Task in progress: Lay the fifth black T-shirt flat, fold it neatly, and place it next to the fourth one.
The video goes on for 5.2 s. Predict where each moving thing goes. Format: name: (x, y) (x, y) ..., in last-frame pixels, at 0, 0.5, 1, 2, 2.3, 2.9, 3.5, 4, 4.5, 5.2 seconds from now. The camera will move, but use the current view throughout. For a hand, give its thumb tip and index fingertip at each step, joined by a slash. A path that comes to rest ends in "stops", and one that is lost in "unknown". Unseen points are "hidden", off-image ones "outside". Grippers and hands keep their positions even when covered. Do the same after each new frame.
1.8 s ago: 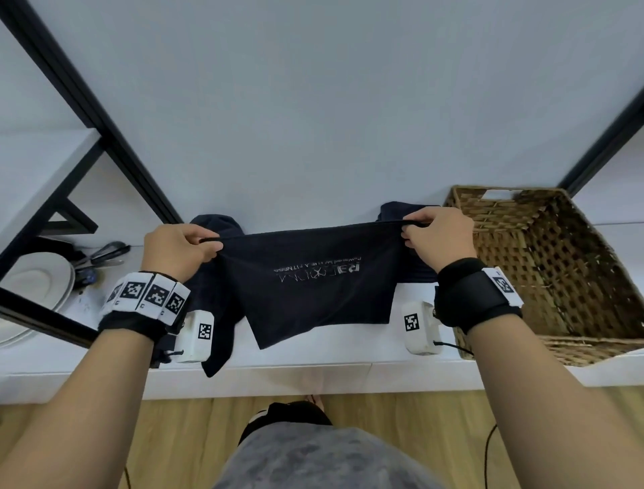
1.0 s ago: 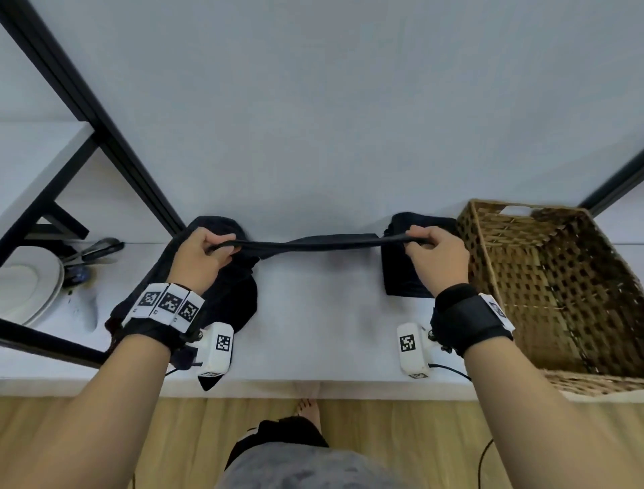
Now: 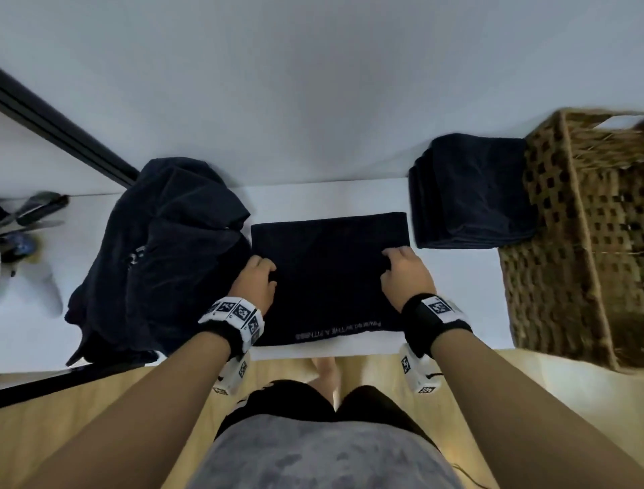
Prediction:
black cloth with white logo: (330, 277) (330, 276) (333, 275) (333, 281) (334, 279) (335, 283) (332, 296) (323, 295) (323, 298) (429, 299)
left hand: (272, 282)/(271, 269) (291, 250)/(275, 221) (307, 297)/(297, 280) (264, 253)/(262, 246) (267, 260)/(248, 246) (271, 286)/(239, 289) (300, 293)/(297, 287) (338, 289)/(332, 296) (300, 298)/(277, 287) (417, 295)/(404, 293)
right hand: (393, 273)/(386, 252) (365, 248)/(380, 218) (368, 294)/(373, 274) (402, 256)/(406, 249) (413, 264)/(418, 242) (402, 325)/(400, 273) (370, 313)/(368, 278) (339, 282)/(343, 293) (342, 289)/(360, 288) (469, 298)/(478, 290)

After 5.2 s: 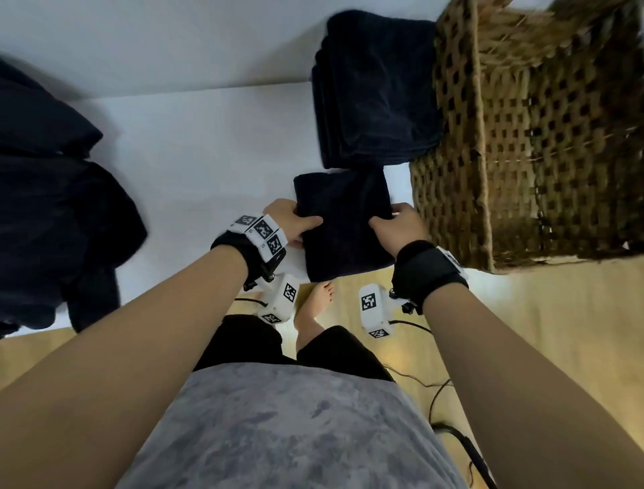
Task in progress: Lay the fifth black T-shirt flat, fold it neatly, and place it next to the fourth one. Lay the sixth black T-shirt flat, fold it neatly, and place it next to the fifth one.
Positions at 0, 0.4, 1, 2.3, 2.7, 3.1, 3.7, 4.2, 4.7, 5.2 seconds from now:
black cloth with white logo: (344, 224) (376, 212) (376, 219) stops
black cloth with white logo: (55, 202) (55, 202) (15, 182) outside (112, 322) (187, 354) (224, 338) (189, 258) (124, 175) (235, 257)
left hand: (322, 220)/(312, 220) (361, 201)/(347, 208) (67, 231)/(54, 229) unknown
right hand: (375, 218)/(386, 209) (396, 230)/(399, 214) (175, 211)/(169, 203) unknown

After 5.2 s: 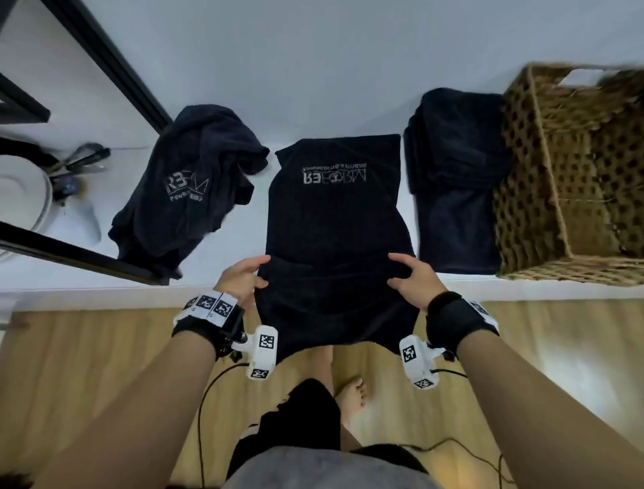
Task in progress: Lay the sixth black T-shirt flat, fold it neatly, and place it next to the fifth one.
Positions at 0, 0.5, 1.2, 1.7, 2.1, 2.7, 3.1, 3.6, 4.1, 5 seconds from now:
black cloth with white logo: (337, 247) (334, 217) (336, 207) (335, 205) (333, 207) (335, 209) (336, 214) (337, 215) (335, 217) (332, 212)
left hand: (263, 287)/(267, 261) (281, 279)/(281, 273) (288, 187)/(289, 169) (308, 175)/(304, 158) (310, 208)/(308, 173) (277, 290)/(274, 298) (277, 292)/(272, 290) (278, 288)/(277, 291) (258, 216)/(252, 216) (261, 219)/(259, 206)
right hand: (388, 282)/(386, 256) (392, 282)/(388, 271) (365, 242)/(371, 210) (365, 241)/(376, 203) (363, 242)/(374, 204) (397, 302)/(400, 309) (404, 286)/(407, 285) (404, 283)/(402, 289) (421, 207)/(423, 209) (390, 207)/(395, 202)

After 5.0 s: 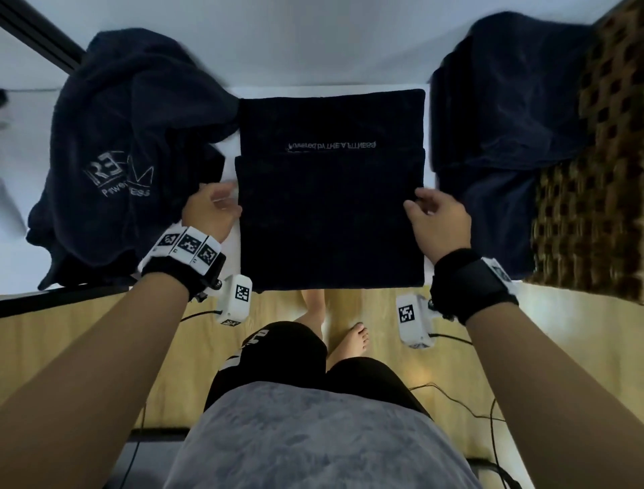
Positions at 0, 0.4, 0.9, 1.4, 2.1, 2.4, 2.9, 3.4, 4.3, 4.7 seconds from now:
black cloth with white logo: (331, 197) (334, 198) (336, 218) (337, 223) (332, 174) (330, 164) (328, 161) (333, 165) (333, 155) (350, 130)
left hand: (237, 207)/(233, 188) (252, 281)/(253, 295) (254, 295)/(253, 300) (233, 282)/(238, 281) (233, 191)/(222, 192) (230, 132)/(227, 134) (246, 103)/(235, 110) (263, 106)/(253, 109) (251, 106)/(247, 103) (199, 84)/(188, 77)
right hand: (409, 200)/(416, 190) (399, 302)/(400, 307) (404, 293)/(405, 301) (433, 265)/(431, 247) (430, 185)/(434, 187) (433, 112)/(434, 114) (426, 91)/(425, 98) (411, 114)/(411, 114) (440, 90)/(444, 95) (545, 82)/(554, 86)

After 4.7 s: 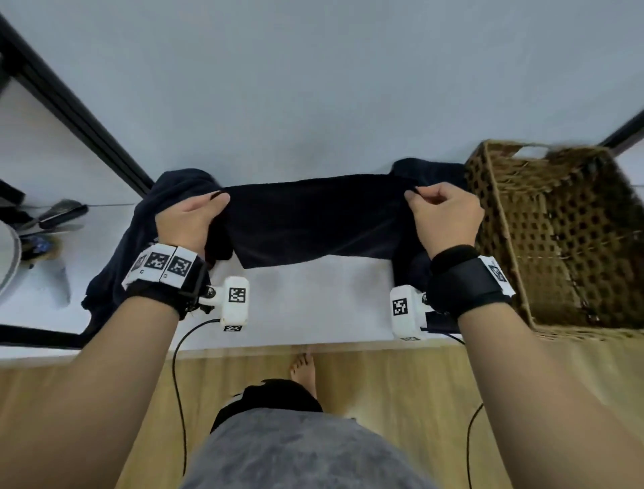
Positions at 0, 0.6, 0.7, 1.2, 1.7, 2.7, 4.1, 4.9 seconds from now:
black cloth with white logo: (317, 220) (324, 251) (323, 256) (312, 235) (310, 180) (311, 283) (310, 261) (309, 280)
left hand: (230, 193)/(224, 191) (134, 142)/(133, 136) (136, 153)/(136, 151) (151, 168)/(150, 155) (176, 123)/(187, 121) (220, 315)/(228, 319) (296, 274)/(298, 246) (249, 285)/(228, 282)
right hand: (409, 189)/(412, 191) (501, 150)/(533, 120) (493, 160)/(501, 139) (463, 160)/(463, 161) (422, 137)/(427, 129) (393, 317)/(388, 315) (319, 275)/(322, 245) (352, 294)/(363, 266)

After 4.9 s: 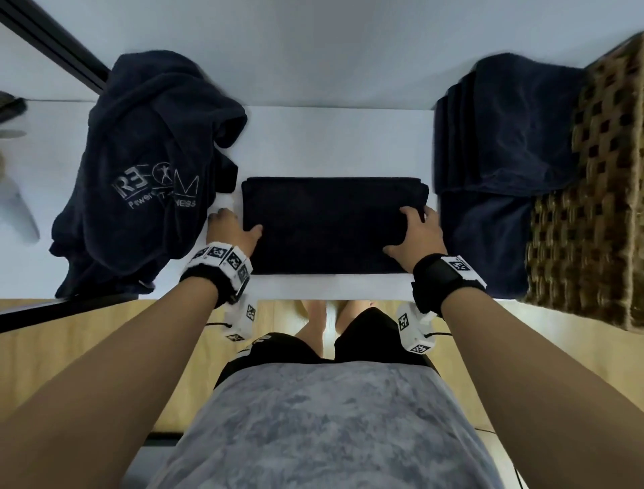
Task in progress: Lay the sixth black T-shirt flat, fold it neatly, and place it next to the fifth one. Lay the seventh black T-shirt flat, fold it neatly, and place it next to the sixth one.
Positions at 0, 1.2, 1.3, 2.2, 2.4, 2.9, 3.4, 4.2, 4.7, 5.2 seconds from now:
black cloth with white logo: (334, 225) (320, 236) (326, 235) (390, 234) (468, 252) (507, 248) (506, 251) (481, 269) stops
black cloth with white logo: (151, 176) (151, 176) (151, 176) (151, 176) (151, 176) (151, 176) (151, 176) (153, 154) outside hidden
left hand: (259, 227)/(232, 221) (281, 221)/(284, 218) (283, 223)/(277, 220) (356, 229)/(358, 224) (427, 243)/(433, 239) (479, 232)/(466, 199) (447, 217)/(441, 201) (181, 170)/(167, 177) unknown
right hand: (387, 246)/(402, 210) (338, 220)/(346, 220) (349, 220)/(355, 224) (411, 221)/(421, 215) (500, 232)/(511, 226) (514, 251)/(536, 218) (494, 231)/(490, 210) (241, 182)/(231, 181) (173, 11)/outside unknown

